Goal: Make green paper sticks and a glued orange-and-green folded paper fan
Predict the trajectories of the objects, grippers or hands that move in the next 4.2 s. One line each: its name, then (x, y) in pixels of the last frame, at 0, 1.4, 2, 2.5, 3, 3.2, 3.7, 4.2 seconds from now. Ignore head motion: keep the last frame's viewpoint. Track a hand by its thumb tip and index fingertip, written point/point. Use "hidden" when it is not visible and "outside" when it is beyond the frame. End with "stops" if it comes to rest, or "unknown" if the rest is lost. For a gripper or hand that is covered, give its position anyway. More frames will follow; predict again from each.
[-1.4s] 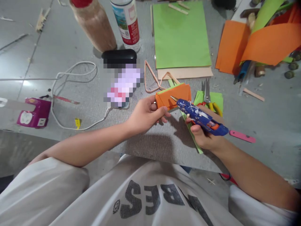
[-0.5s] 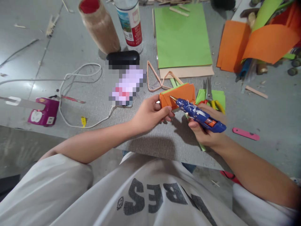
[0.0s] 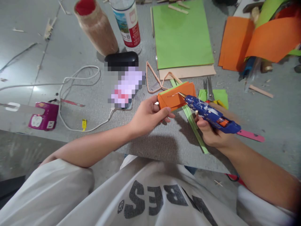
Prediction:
blue hot glue gun: (211, 114) (205, 122) (212, 115) (211, 110) (269, 112) (288, 112) (288, 120) (288, 120)
orange-and-green folded paper stack: (176, 97) (176, 93) (175, 93) (172, 93) stops
left hand: (175, 109)/(170, 102) (181, 105)/(170, 101) (177, 103)/(169, 100) (174, 105)/(167, 98) (166, 100)/(164, 99) stops
right hand: (194, 120)/(200, 124) (187, 130)/(195, 129) (196, 122)/(201, 126) (196, 114)/(208, 123) unknown

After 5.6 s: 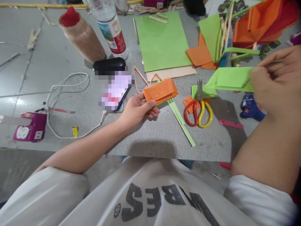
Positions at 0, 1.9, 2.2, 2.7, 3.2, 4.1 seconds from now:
orange-and-green folded paper stack: (160, 92) (175, 98) (175, 100) (176, 106) (173, 107) (166, 107)
folded green paper piece: (230, 79) hidden (177, 116) (179, 115) (177, 114) (170, 114)
left hand: (159, 101)/(155, 100) (161, 119)/(160, 104) (161, 121)/(162, 106) (154, 121)/(163, 112) (153, 121)/(164, 111) (166, 127)/(162, 113)

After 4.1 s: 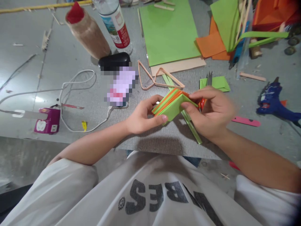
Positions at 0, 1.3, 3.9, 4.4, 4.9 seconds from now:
blue hot glue gun: (274, 102) (274, 102) hidden (231, 96) (229, 107)
orange-and-green folded paper stack: (171, 102) (168, 109) (168, 112) (163, 115) (171, 126)
folded green paper piece: (175, 109) (166, 109) (154, 103) (154, 104) (158, 109)
left hand: (170, 122)/(167, 108) (167, 102)/(157, 108) (150, 101)/(172, 95) (151, 100)/(178, 111) (152, 103)/(171, 111)
right hand: (181, 104)/(187, 99) (175, 108)/(177, 93) unknown

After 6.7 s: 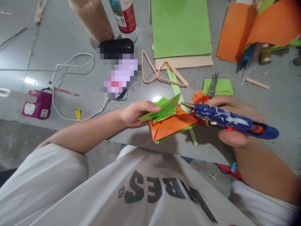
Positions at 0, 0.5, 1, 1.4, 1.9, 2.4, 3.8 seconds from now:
blue hot glue gun: hidden (196, 138) (187, 131) (188, 133) (192, 137) (195, 137) hidden
orange-and-green folded paper stack: (172, 123) (175, 102) (174, 98) (175, 99) (175, 99) (177, 101) (173, 102)
folded green paper piece: (162, 109) (162, 97) (162, 96) (162, 96) (163, 96) (164, 99) (162, 95)
left hand: (159, 106)/(174, 114) (159, 89)/(174, 89) (156, 84)/(172, 83) (159, 85)/(173, 80) (163, 90)/(171, 79) (158, 91)/(165, 83) (157, 88)/(171, 85)

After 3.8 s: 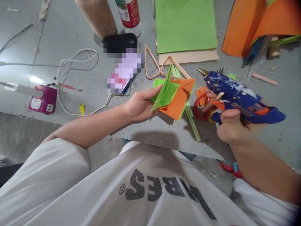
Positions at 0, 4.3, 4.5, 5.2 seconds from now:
blue hot glue gun: hidden (269, 59) (279, 67) (292, 107)
orange-and-green folded paper stack: (176, 97) (169, 89) (163, 85) (160, 80)
folded green paper piece: (165, 90) (167, 89) (163, 85) (159, 80)
left hand: (160, 83)/(174, 80) (174, 99)/(167, 70) (171, 92)/(161, 66) (168, 88)/(154, 65)

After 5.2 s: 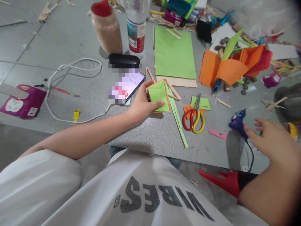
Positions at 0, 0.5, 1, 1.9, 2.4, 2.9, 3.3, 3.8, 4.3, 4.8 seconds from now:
orange-and-green folded paper stack: (159, 97) (162, 101) (165, 105) (172, 117) (170, 119) (173, 119) (175, 119) (173, 114) (170, 112) (172, 105)
folded green paper piece: (158, 96) (161, 101) (164, 105) (170, 120) (168, 121) hidden hidden hidden hidden hidden
left hand: (166, 103)/(154, 84) (171, 109)/(158, 88) (168, 107)/(158, 90) (171, 125)/(170, 94) unknown
right hand: (246, 129)/(250, 121) (155, 120)/(164, 120) (162, 120)/(165, 125) (173, 116)/(174, 116) (177, 114)/(170, 115) (168, 126)/(171, 116) (172, 123)/(175, 120) (169, 118)/(171, 122) (170, 117)/(174, 111) (164, 122)/(176, 108)

